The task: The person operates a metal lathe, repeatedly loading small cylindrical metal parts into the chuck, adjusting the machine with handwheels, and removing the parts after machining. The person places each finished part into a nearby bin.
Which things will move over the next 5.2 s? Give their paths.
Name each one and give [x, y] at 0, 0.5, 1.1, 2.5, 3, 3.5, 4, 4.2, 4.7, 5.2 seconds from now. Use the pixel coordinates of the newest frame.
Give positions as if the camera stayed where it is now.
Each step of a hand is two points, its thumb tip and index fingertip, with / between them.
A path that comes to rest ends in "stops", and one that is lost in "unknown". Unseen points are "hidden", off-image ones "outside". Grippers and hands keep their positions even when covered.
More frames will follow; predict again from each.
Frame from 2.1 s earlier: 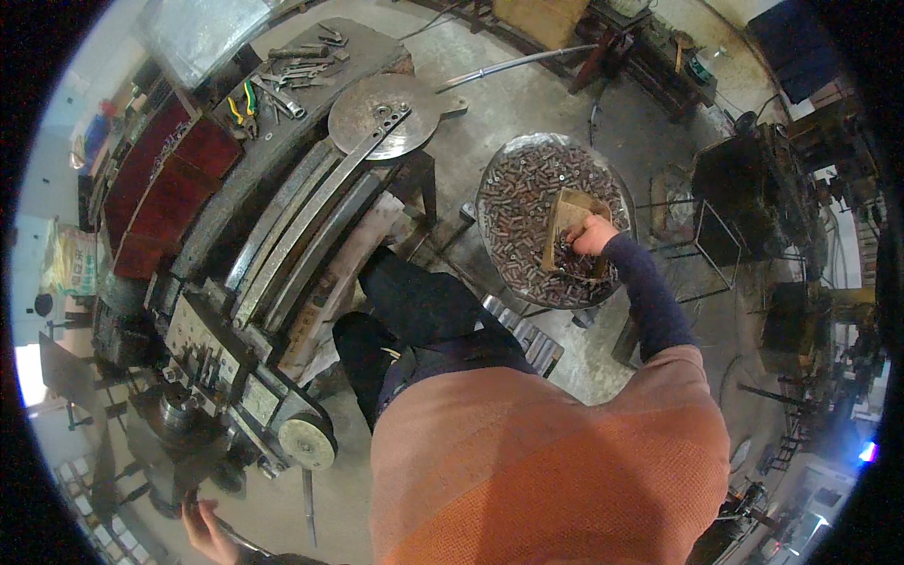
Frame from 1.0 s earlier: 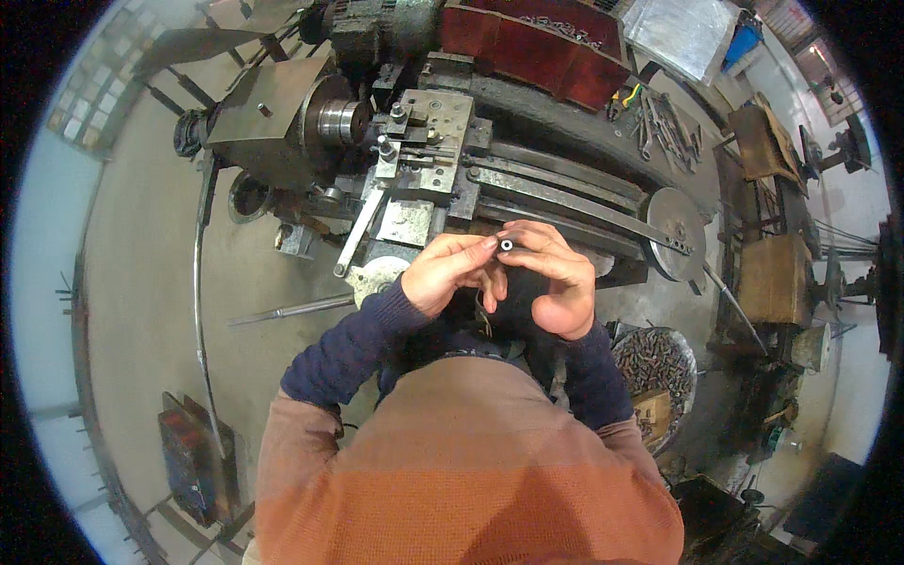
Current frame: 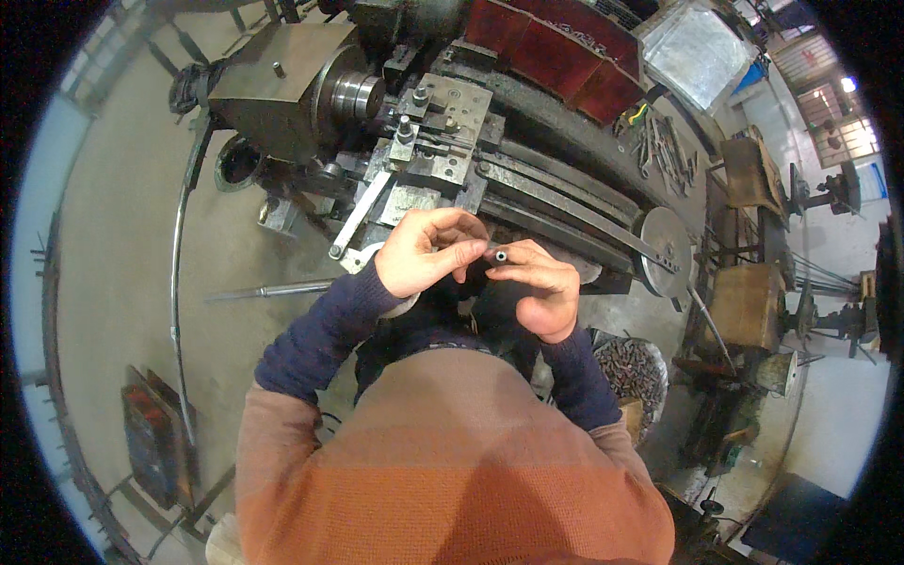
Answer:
small cylindrical metal part: [499, 257] [491, 259] [451, 231] [394, 109] hidden hidden hidden hidden hidden hidden
long steel chuck lever: [177, 261] [177, 261] [177, 261] [126, 250] [137, 237] stops
steel lever with large grey handwheel: [713, 326] [713, 326] [713, 326] [713, 326] [713, 326] [716, 324] [691, 334] [674, 336] [667, 340] [683, 326]
left hand: [485, 246]/[484, 240] [486, 270]/[494, 256] [443, 240]/[454, 222] [128, 271]/[127, 267] [268, 215]/[256, 207] [243, 231]/[237, 214] [210, 295]/[215, 291] [206, 297]/[208, 291] [207, 288]/[205, 283] [221, 280]/[228, 280]
right hand: [515, 313]/[495, 272] [510, 314]/[490, 276] [481, 276]/[458, 246] [398, 109]/[399, 102] [506, 111]/[492, 85] [690, 296]/[700, 281] [685, 338]/[692, 338] [666, 354]/[674, 354] [659, 353]/[666, 357] [675, 342]/[686, 344]

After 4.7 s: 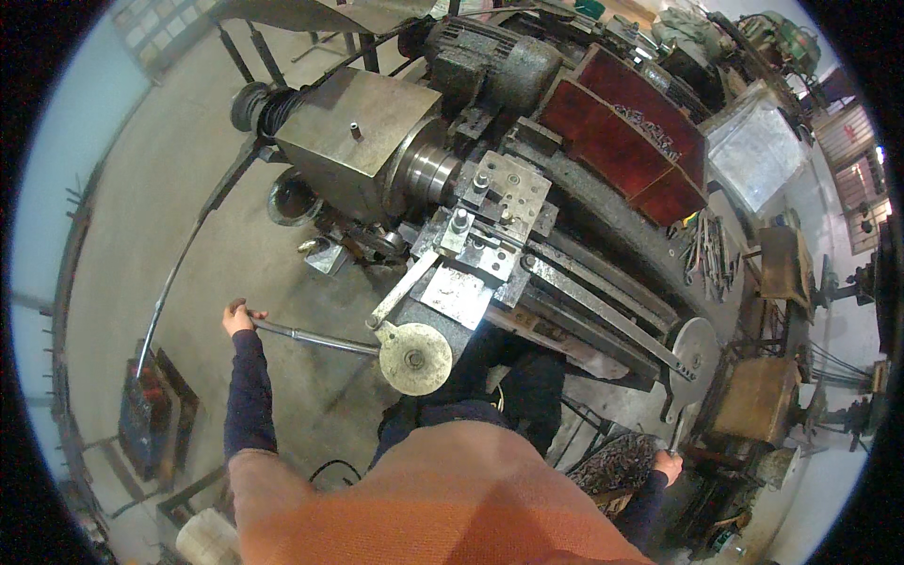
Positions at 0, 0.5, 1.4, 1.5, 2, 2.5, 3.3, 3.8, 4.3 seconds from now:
long steel chuck lever: [181, 258] [181, 258] [181, 258] [181, 258] [181, 258] [181, 258] [183, 251] [212, 293] [186, 344]
steel lever with pale handwheel: [311, 338] [321, 337] [342, 293] [342, 292] [326, 279] stops
steel lever with large grey handwheel: [674, 442] [692, 430] [681, 436] [692, 432] [715, 438] [715, 438] [715, 438] [715, 438] hidden
left hand: [241, 304]/[240, 298] [257, 301]/[263, 302] [299, 227]/[300, 229] [298, 229]/[300, 230] [290, 228]/[289, 232] [329, 243]/[317, 248] [184, 265]/[178, 262] [234, 288]/[224, 298] [409, 207]/[439, 222]
right hand: [663, 453]/[670, 456] [682, 442]/[692, 445] [670, 445]/[678, 451] [684, 437]/[693, 443] [680, 427]/[703, 423] [651, 434]/[662, 424] [439, 195]/[449, 182] [451, 192]/[461, 176] [424, 274]/[405, 229]

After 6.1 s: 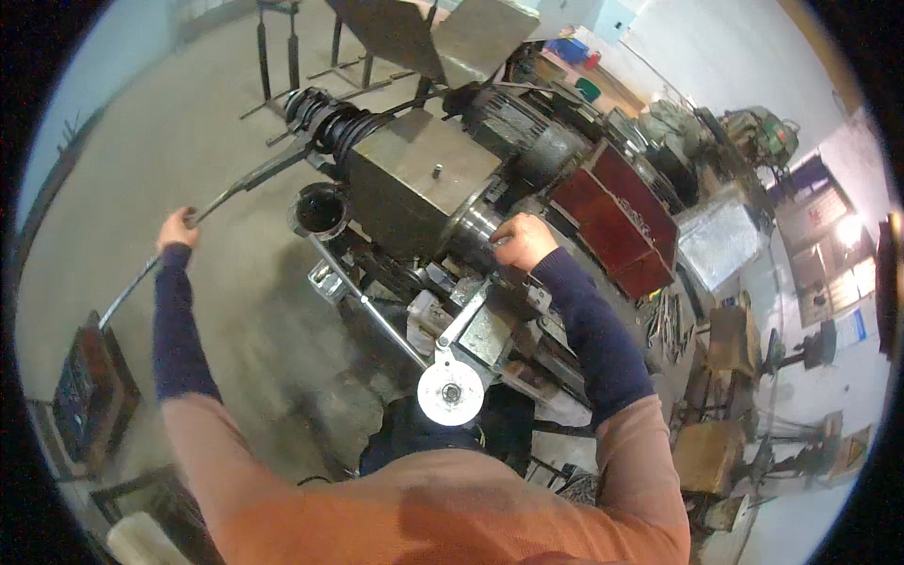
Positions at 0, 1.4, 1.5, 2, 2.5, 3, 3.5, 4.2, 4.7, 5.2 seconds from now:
small cylindrical metal part: [497, 242] hidden hidden hidden hidden hidden hidden hidden hidden [550, 371]
long steel chuck lever: [199, 216] [195, 236] [195, 236] [195, 236] [195, 236] [195, 236] [195, 236] [217, 269] [238, 287] [238, 287]
steel lever with pale handwheel: [367, 304] [391, 322] [394, 321] [397, 324] [372, 308] stops
steel lever with large grey handwheel: hidden [643, 477] [639, 477] [646, 474] [662, 484] stops
left hand: [192, 226]/[189, 213] [320, 246]/[310, 241] [320, 247]/[310, 242] [315, 240]/[314, 247] [297, 232]/[291, 233] [317, 276]/[306, 271] [318, 282]/[309, 274] [207, 281]/[196, 300] [401, 303]/[392, 300] [540, 362]/[540, 371]
right hand: [503, 250]/[500, 235] [632, 492]/[638, 496] [628, 493]/[633, 498] [635, 485]/[644, 490] [652, 471]/[664, 470] [620, 476]/[631, 470] [649, 378]/[653, 358] [492, 249]/[495, 240] [514, 352]/[514, 335] [556, 402]/[557, 386]

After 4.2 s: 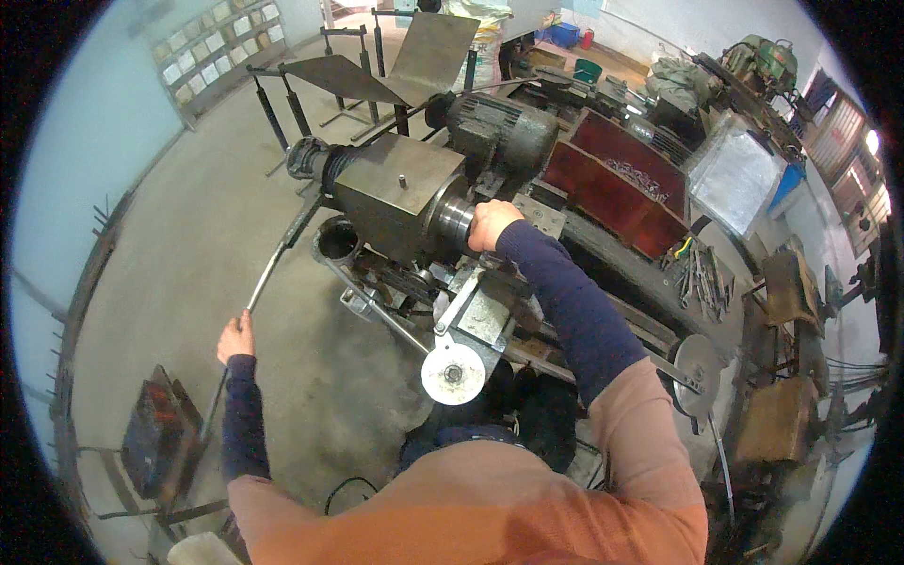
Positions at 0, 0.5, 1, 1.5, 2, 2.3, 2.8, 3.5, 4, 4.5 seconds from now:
small cylindrical metal part: hidden hidden [535, 338] [578, 350] [580, 357] [560, 347] [611, 258] hidden hidden hidden
small cylindrical metal part: [403, 181] [403, 181] [403, 181] [403, 181] [403, 181] [403, 181] [403, 181] [400, 175] [495, 334] [497, 315]
left hand: [247, 312]/[242, 330] [386, 296]/[383, 296] [523, 330]/[532, 341] [574, 339]/[576, 355] [578, 357]/[574, 371] [553, 351]/[554, 361] [461, 296]/[464, 297] [408, 178]/[400, 167] [491, 329]/[500, 317] [465, 324]/[477, 313]
right hand: [479, 237]/[483, 229] [493, 324]/[488, 307] [547, 369]/[539, 351] [587, 381]/[584, 358] [589, 393]/[579, 366] [572, 388]/[558, 357] [625, 290]/[615, 266] [632, 293]/[628, 266] [534, 360]/[509, 340] [522, 331]/[503, 326]

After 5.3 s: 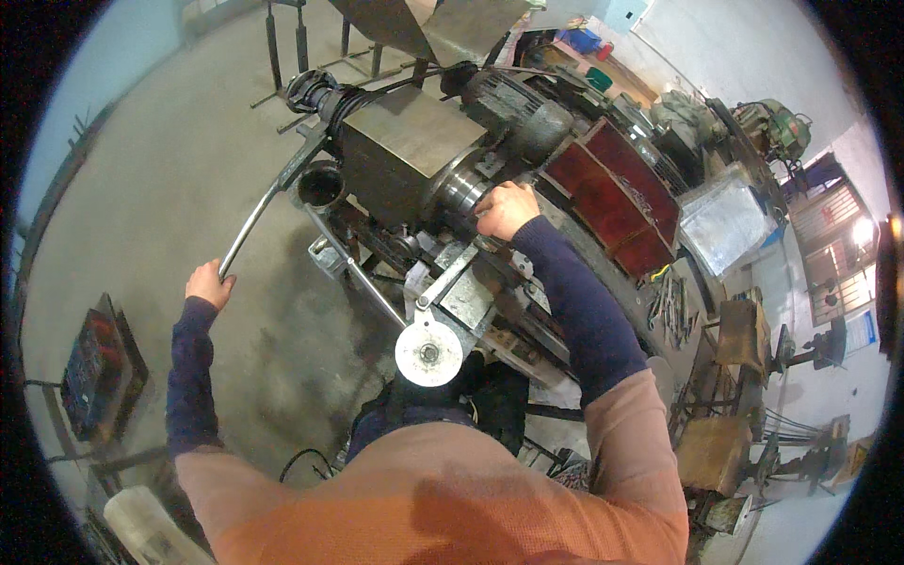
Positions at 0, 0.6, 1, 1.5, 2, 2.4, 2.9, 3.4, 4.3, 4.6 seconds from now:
long steel chuck lever: [229, 261] [190, 202] [203, 208] stops
steel lever with pale handwheel: [356, 268] [356, 268] [356, 268] [356, 268] [371, 283] [365, 283] [365, 278] [364, 282] [365, 279] [357, 269]
steel lever with large grey handwheel: hidden hidden hidden [658, 468] [633, 474] [633, 469] [659, 467] [637, 475] [669, 464] [669, 472]
left hand: [231, 279]/[220, 276] [187, 210]/[186, 199] [318, 255]/[310, 248] [296, 229]/[292, 227] [322, 221]/[318, 214] [319, 218]/[318, 218] [315, 214]/[315, 221] [316, 215]/[316, 219] [317, 212]/[313, 216] [298, 236]/[284, 228]
right hand: [488, 224]/[484, 216] [492, 231]/[486, 214] [607, 334]/[610, 309] [648, 464]/[661, 463] [619, 489]/[627, 496] [616, 488]/[624, 494] [649, 470]/[656, 474] [625, 487]/[629, 493] [659, 462]/[668, 466] [617, 470]/[640, 465]

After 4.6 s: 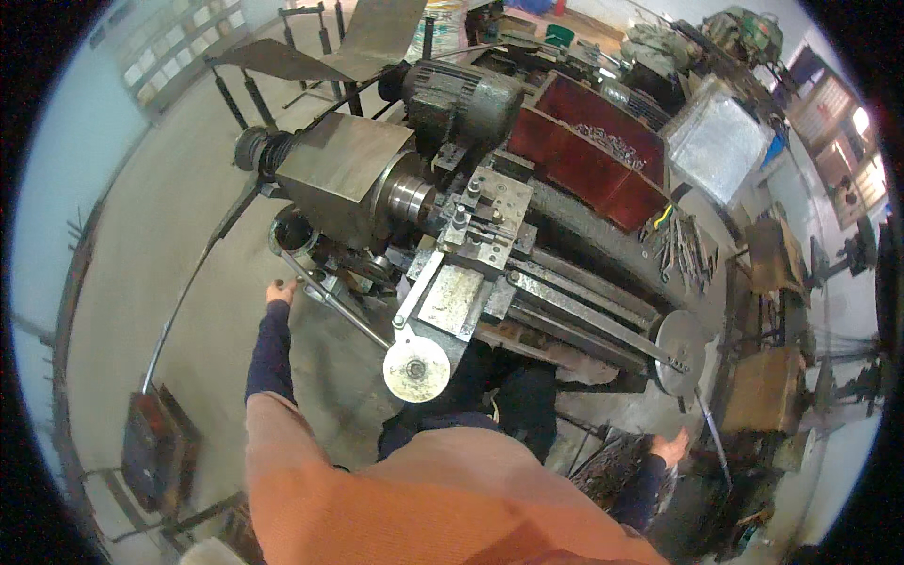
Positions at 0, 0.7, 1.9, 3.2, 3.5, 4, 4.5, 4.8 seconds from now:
small cylindrical metal part: hidden hidden hidden [507, 331] [512, 325] [577, 238] [650, 269] hidden
long steel chuck lever: [188, 285] [188, 285] [220, 324] [246, 311] [246, 311] [246, 311] [246, 311] hidden
left hand: [294, 279]/[280, 275] [322, 288]/[315, 285] [223, 322]/[224, 341] [493, 322]/[509, 344] [499, 318]/[512, 340] [458, 307]/[472, 324] [344, 266]/[350, 275] [349, 255]/[348, 246]
right hand: [664, 436]/[688, 426] [666, 401]/[672, 388] [439, 217]/[445, 206] [527, 370]/[514, 343] [532, 365]/[517, 337] [586, 278]/[579, 246] [622, 311]/[634, 285] [665, 476]/[675, 465]

